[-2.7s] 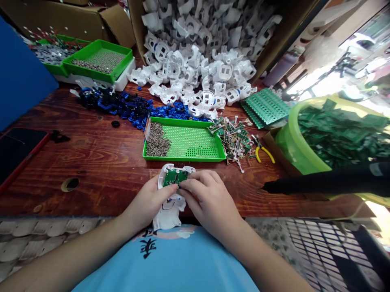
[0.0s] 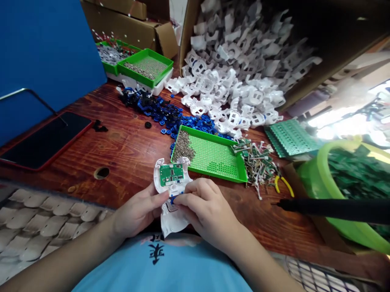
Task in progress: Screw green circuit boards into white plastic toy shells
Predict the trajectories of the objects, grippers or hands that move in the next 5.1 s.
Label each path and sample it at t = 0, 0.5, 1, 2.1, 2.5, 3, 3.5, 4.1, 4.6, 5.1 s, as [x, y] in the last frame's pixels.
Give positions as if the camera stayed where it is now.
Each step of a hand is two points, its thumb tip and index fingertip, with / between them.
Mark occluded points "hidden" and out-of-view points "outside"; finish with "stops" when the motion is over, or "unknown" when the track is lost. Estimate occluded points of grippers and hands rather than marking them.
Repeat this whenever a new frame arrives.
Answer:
white plastic toy shell with green circuit board: [172, 195] [185, 200] [185, 199] [209, 203] stops
small blue plastic insert: [173, 199] [183, 203] [187, 203] [210, 209] [209, 209] stops
narrow green circuit board with wire: hidden hidden hidden [252, 195] [250, 206] [229, 213] [219, 214] [238, 193] [236, 193] [239, 187]
black plastic bracket: hidden hidden hidden hidden hidden hidden hidden hidden [137, 98] [186, 196]
left hand: [169, 190]/[180, 175] [188, 208]/[197, 186] [191, 216]/[199, 188] [203, 214]/[204, 185] [240, 207]/[253, 200] [218, 211]/[231, 206] [201, 209]/[224, 208] [157, 133]/[158, 129] [143, 100]/[140, 98] [195, 185]/[199, 181]
right hand: [179, 204]/[175, 202] [190, 211]/[187, 206] [197, 210]/[194, 204] [252, 202]/[251, 202] [254, 217]/[248, 210] [239, 222]/[239, 213] [228, 221]/[226, 218] [242, 205]/[241, 195] [241, 206]/[243, 199] [243, 198]/[250, 190]

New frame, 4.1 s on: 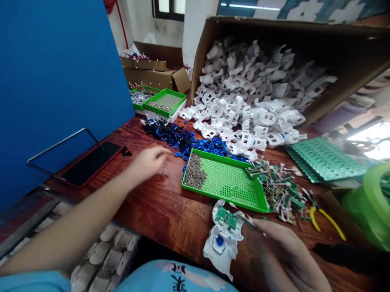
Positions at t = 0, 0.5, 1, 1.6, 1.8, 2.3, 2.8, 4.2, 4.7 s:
narrow green circuit board with wire: [251, 225] [251, 224] [249, 218] [227, 245] [229, 233] [219, 237] [219, 237] [220, 233] [217, 230]
black plastic bracket: hidden [156, 128] [194, 222] [222, 259] [220, 243] [219, 242] [217, 243] [219, 243] [216, 239]
left hand: [170, 158]/[171, 154] [161, 129]/[158, 127] [203, 211]/[208, 207] [222, 268]/[230, 252] [229, 262]/[230, 247] [218, 243]/[221, 230] [216, 244]/[223, 233] [220, 237]/[224, 231] [217, 232]/[219, 226]
right hand: [258, 241]/[254, 228] [258, 242]/[260, 233] [256, 231]/[261, 222] [237, 252]/[239, 247] [239, 244]/[240, 237] [234, 249]/[232, 241] [234, 247]/[231, 240] [236, 246]/[227, 240] [233, 247]/[224, 236]

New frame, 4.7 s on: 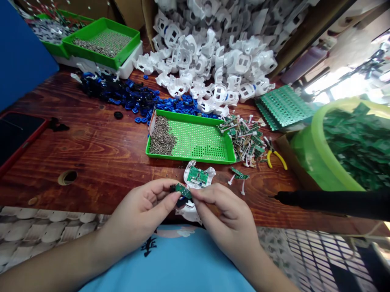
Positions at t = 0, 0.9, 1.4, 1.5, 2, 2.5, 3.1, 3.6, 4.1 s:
white plastic toy shell with green circuit board: [196, 189] [196, 189] [196, 189] [196, 189] [196, 189] [194, 193] [200, 189] [197, 194] [194, 200]
small blue plastic insert: hidden hidden hidden hidden hidden [193, 198] hidden hidden [196, 207]
narrow green circuit board with wire: [183, 191] [183, 189] [182, 191] [180, 191] [185, 190] [209, 177] [204, 198] [200, 199] [214, 185]
black plastic bracket: [182, 200] [182, 198] [183, 201] [182, 201] [187, 198] [211, 184] [202, 204] [207, 200] [213, 195]
left hand: [183, 194]/[186, 186] [183, 193]/[190, 184] [183, 198]/[194, 183] [182, 199]/[194, 184] [188, 193]/[193, 188] [183, 199]/[185, 189] [194, 201]/[194, 195] unknown
right hand: [200, 202]/[190, 196] [186, 210]/[189, 189] [186, 210]/[184, 183] [186, 211]/[181, 184] [189, 207]/[192, 186] [211, 191]/[217, 174] [208, 217]/[206, 195] [200, 228]/[198, 192] [218, 213]/[219, 182]

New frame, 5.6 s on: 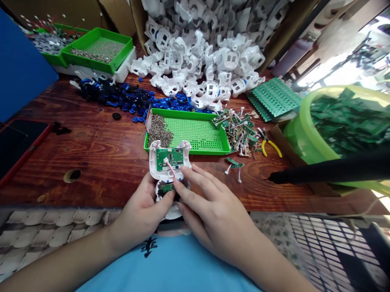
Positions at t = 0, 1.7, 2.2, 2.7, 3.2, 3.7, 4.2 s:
white plastic toy shell with green circuit board: [169, 177] [158, 178] [160, 178] [165, 171] [166, 171] [174, 177] [175, 179]
narrow green circuit board with wire: [166, 187] [159, 183] [160, 184] [165, 177] [165, 178] [173, 185] [174, 186]
black plastic bracket: [165, 194] [158, 193] [163, 192] [167, 182] [166, 182] [174, 189] [175, 190]
black electric screwdriver: [332, 170] hidden [293, 115] [267, 106] [266, 112] hidden hidden
left hand: [177, 186]/[169, 158] [164, 185]/[166, 168] [168, 181]/[170, 170] [173, 175]/[169, 166] [175, 175]/[173, 163] [182, 182]/[180, 162] [184, 185]/[180, 164]

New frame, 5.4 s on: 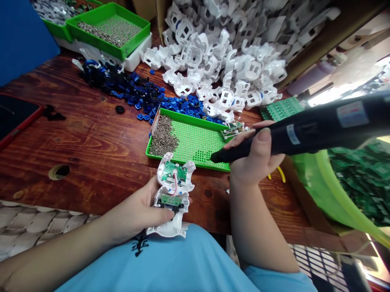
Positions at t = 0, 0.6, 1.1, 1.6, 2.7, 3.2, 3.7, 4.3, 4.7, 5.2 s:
white plastic toy shell with green circuit board: [172, 194] [172, 190] [167, 191] [168, 195] [168, 196] [165, 197] [165, 198] [166, 196] [166, 198] [164, 199]
narrow green circuit board with wire: [171, 200] [169, 196] [166, 197] [167, 203] [165, 207] [162, 205] [164, 206] [165, 204] [164, 207] [162, 209]
black plastic bracket: [171, 207] [170, 202] [167, 204] [168, 209] [165, 213] [164, 211] [167, 215] [167, 213] [166, 214] [163, 215]
black electric screwdriver: [292, 135] [287, 140] [275, 164] hidden hidden [258, 242] [254, 249] [248, 258] hidden hidden
left hand: [179, 213]/[179, 181] [182, 205]/[179, 180] [174, 208]/[175, 182] [174, 213]/[175, 181] [175, 217]/[180, 187] [173, 211]/[176, 186] [172, 213]/[175, 186] [173, 210]/[175, 184] [173, 210]/[174, 179] [172, 206]/[167, 171]
right hand: [263, 131]/[257, 127] [259, 136]/[253, 135] unknown

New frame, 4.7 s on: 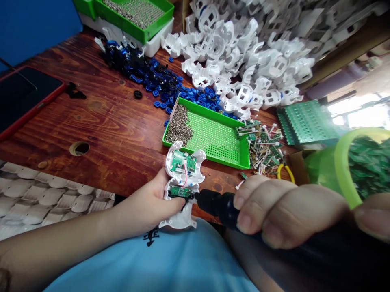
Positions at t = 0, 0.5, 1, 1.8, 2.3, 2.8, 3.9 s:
white plastic toy shell with green circuit board: [182, 184] [180, 185] [175, 178] [179, 170] [179, 170] [180, 178] [183, 182]
narrow green circuit board with wire: [180, 192] [178, 193] [173, 183] [179, 175] [178, 176] [179, 185] [182, 186]
black plastic bracket: [182, 199] [179, 199] [174, 190] [179, 183] [176, 184] [179, 193] [181, 194]
black electric screwdriver: hidden hidden [352, 167] [334, 136] [332, 153] hidden [369, 178]
left hand: [190, 196]/[190, 168] [189, 192]/[184, 159] [188, 195]/[183, 171] [186, 189]/[188, 164] [183, 193]/[190, 170] [197, 198]/[193, 176] [195, 195]/[193, 174]

